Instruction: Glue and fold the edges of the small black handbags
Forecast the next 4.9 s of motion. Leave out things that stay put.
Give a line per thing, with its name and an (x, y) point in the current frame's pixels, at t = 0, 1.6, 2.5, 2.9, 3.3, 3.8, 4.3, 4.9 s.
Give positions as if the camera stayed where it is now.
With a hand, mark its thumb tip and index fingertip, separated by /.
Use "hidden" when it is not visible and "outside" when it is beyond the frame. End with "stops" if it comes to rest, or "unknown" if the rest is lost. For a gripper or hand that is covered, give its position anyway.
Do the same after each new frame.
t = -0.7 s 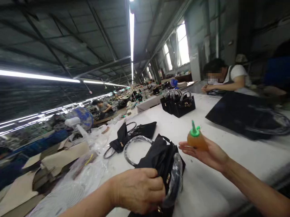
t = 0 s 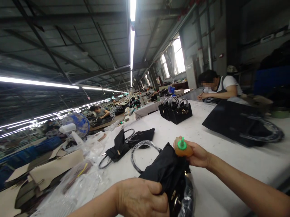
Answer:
glue bottle with green nozzle: (183, 148) (178, 146) (228, 176) (243, 187) (240, 189) (228, 185) (225, 183) (225, 184)
small black handbag with open beige side: (165, 178) (175, 178) (165, 171) (165, 192) (177, 213) (178, 213) stops
left hand: outside/(162, 213) (178, 158)/(168, 147) (161, 147)/(166, 143) (161, 151)/(168, 154) (180, 169)/(183, 168) (180, 169)/(183, 170) stops
right hand: (178, 140)/(176, 147) (179, 141)/(175, 136) (224, 169)/(222, 163) (238, 177)/(234, 170) (238, 185)/(239, 182) (227, 183)/(228, 183) (225, 186)/(224, 185) (225, 185)/(222, 183)

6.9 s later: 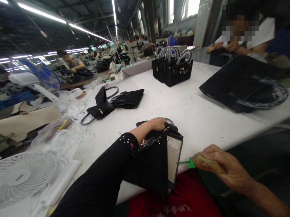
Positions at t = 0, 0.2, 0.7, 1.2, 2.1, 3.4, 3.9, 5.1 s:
glue bottle with green nozzle: (205, 163) (205, 156) (204, 177) (205, 175) (203, 187) (198, 145) (197, 145) (197, 148)
small black handbag with open beige side: (156, 159) (155, 158) (156, 159) (156, 159) (156, 158) (149, 148) stops
left hand: (163, 129)/(166, 129) (164, 129)/(166, 129) (163, 128)/(166, 130) (163, 128)/(166, 130) (163, 129)/(166, 130) (150, 130)/(153, 131) (150, 134)/(155, 135) (149, 141)/(155, 140)
right hand: (205, 163)/(200, 159) (206, 162)/(203, 156) (206, 174)/(201, 170) (208, 182)/(203, 177) (207, 189)/(201, 184) (196, 143)/(197, 146) (195, 142)/(197, 145) (198, 150)/(196, 150)

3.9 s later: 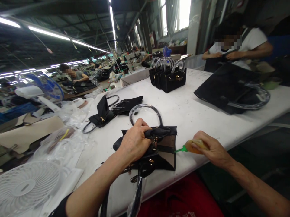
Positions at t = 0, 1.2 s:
left hand: (151, 138)/(155, 138) (150, 144)/(155, 143)
right hand: (192, 144)/(195, 147) (196, 151)/(194, 151)

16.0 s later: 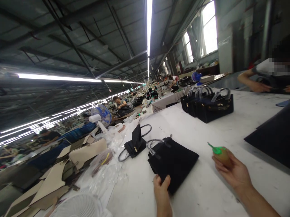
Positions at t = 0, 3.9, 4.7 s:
glue bottle with green nozzle: (223, 157) hidden (235, 211)
small flat black handbag: (174, 163) hidden outside

